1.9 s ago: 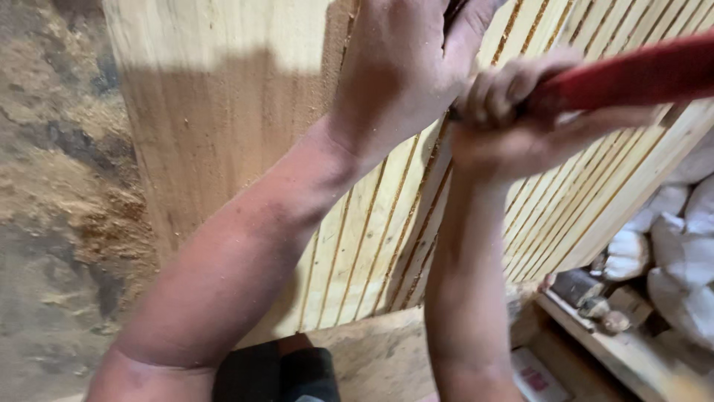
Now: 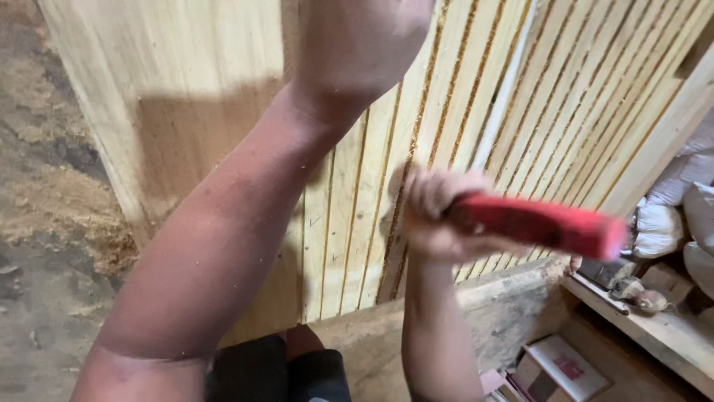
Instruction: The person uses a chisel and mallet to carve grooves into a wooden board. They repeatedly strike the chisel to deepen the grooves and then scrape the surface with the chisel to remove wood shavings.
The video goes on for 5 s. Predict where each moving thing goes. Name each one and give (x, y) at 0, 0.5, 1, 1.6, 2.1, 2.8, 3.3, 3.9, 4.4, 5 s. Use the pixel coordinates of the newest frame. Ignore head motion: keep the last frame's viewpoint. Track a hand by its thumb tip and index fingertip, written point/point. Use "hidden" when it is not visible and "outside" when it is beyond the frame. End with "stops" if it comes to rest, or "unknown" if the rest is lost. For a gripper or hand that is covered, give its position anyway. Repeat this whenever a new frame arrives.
red-handled chisel: (513, 220) (575, 67) (595, 5) (588, 48) outside outside outside outside outside outside
right hand: (519, 253)/(445, 214) (589, 101)/(496, 78) (591, 61)/(485, 40) (594, 88)/(505, 63) unknown

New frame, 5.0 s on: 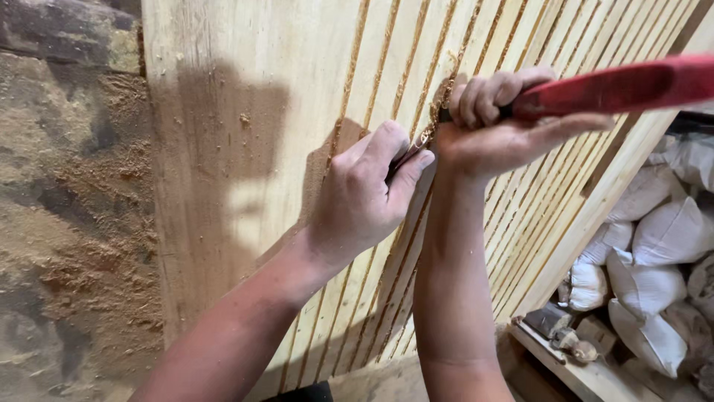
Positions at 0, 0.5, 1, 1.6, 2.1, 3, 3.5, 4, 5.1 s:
red-handled chisel: (575, 96) (573, 62) (576, 45) (580, 22) (578, 38) (575, 64) (539, 180) hidden (572, 137)
folded maroon sandpaper: (403, 159) (402, 158) (403, 157) (405, 159) (408, 157) (408, 158) (403, 161) (406, 163) (415, 151)
left hand: (426, 154)/(403, 157) (425, 149)/(402, 152) (427, 149)/(401, 152) (428, 150)/(402, 153) (431, 151)/(406, 156) (431, 151)/(405, 156) (428, 153)/(404, 159) (432, 155)/(406, 164) (439, 140)/(414, 148)
right hand: (598, 139)/(519, 94) (607, 103)/(528, 71) (632, 73)/(537, 47) (649, 55)/(542, 38) (627, 88)/(536, 60) (609, 100)/(515, 84) (558, 213)/(479, 175) unknown

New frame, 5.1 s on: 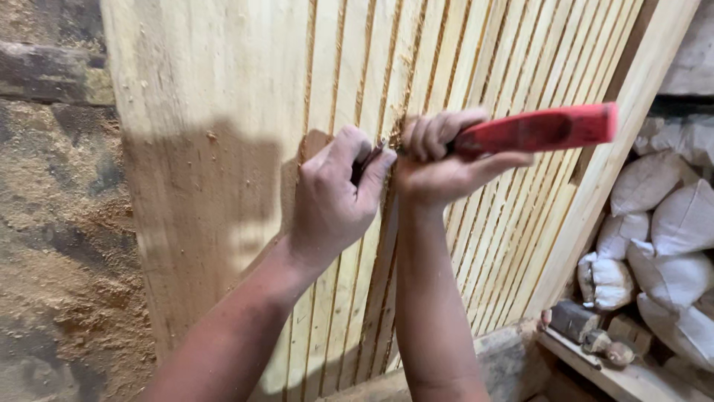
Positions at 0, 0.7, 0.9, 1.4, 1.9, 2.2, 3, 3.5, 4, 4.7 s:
red-handled chisel: (508, 134) (513, 60) (505, 127) (508, 128) (497, 142) (490, 150) (492, 174) (504, 140) (516, 156) (528, 173)
left hand: (389, 149)/(367, 159) (391, 152)/(367, 157) (388, 149)/(367, 156) (387, 149)/(365, 158) (387, 148)/(364, 157) (386, 148)/(365, 156) (389, 148)/(368, 158) (390, 148)/(370, 158) (389, 147)/(369, 156) (389, 161)/(375, 178)
right hand: (531, 160)/(451, 141) (544, 87)/(468, 73) (532, 147)/(460, 125) (529, 148)/(456, 131) (536, 28)/(468, 57) (519, 168)/(447, 150) (521, 194)/(451, 164) (523, 154)/(451, 133) (541, 81)/(467, 77) (505, 170)/(512, 163)

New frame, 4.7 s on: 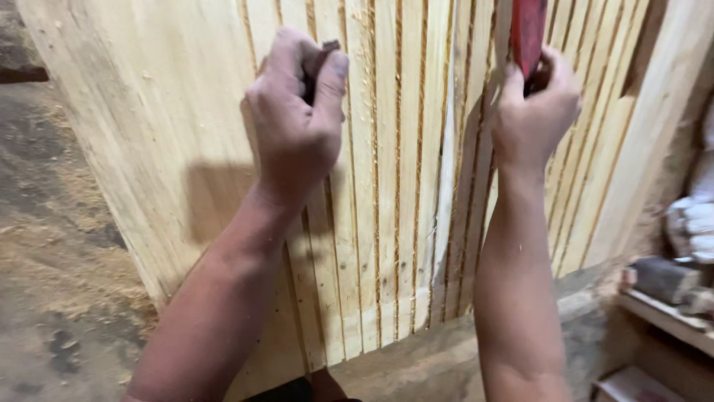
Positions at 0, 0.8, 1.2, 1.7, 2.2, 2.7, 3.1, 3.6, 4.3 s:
red-handled chisel: (527, 42) outside stops
folded maroon sandpaper: (320, 65) (389, 286) (377, 313) (377, 315) (375, 295) (370, 245) (375, 183) (384, 152) hidden
left hand: (331, 57)/(323, 83) (415, 291)/(407, 286) (386, 323)/(376, 308) (239, 184)/(181, 153) (260, 176)/(192, 145) (257, 176)/(193, 144) (261, 181)/(206, 144) (269, 180)/(217, 140) (267, 183)/(213, 138)
right hand: (512, 61)/(521, 51) (400, 311)/(404, 290) (392, 326)/(399, 314) (387, 324)/(396, 329) (378, 302)/(388, 308) (381, 263)/(382, 274) (389, 205)/(383, 214) (400, 169)/(390, 177) outside/(408, 18)

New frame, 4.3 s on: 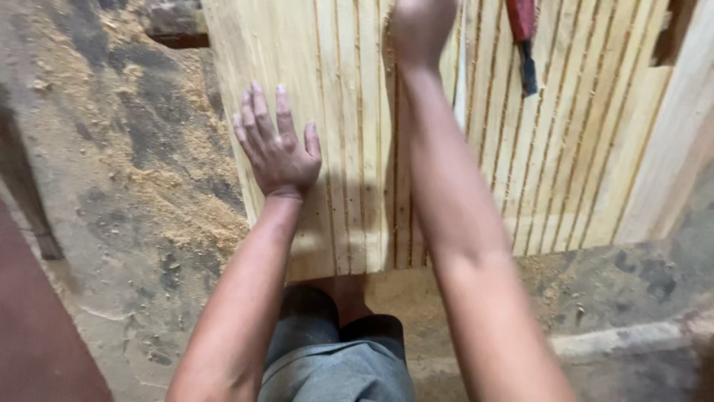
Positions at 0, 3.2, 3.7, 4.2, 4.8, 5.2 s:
red-handled chisel: (522, 28) hidden hidden (500, 279) (404, 340) (391, 334)

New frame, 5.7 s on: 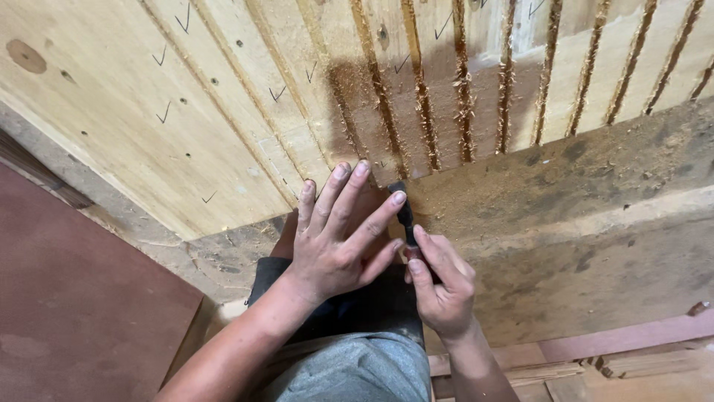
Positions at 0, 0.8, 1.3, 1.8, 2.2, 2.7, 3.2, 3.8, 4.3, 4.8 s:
red-handled chisel: (413, 246) (415, 248) (415, 249) (414, 248) (412, 245) (410, 242) (410, 238) (411, 233) (408, 223) (403, 222)
left hand: (400, 239)/(400, 194) (398, 238)/(399, 193) (398, 236)/(400, 194) (397, 234)/(397, 193) (398, 233)/(397, 189) (399, 236)/(391, 185) (401, 226)/(392, 176) (401, 223)/(394, 173) (398, 212)/(388, 161) (396, 208)/(385, 153)
right hand: (413, 258)/(415, 228) (418, 257)/(418, 226) (417, 258)/(419, 229) (416, 259)/(418, 229) (415, 256)/(416, 225) (413, 251)/(414, 221) (412, 247)/(413, 216) (413, 242)/(416, 211) (411, 237)/(411, 204) (406, 230)/(405, 196)

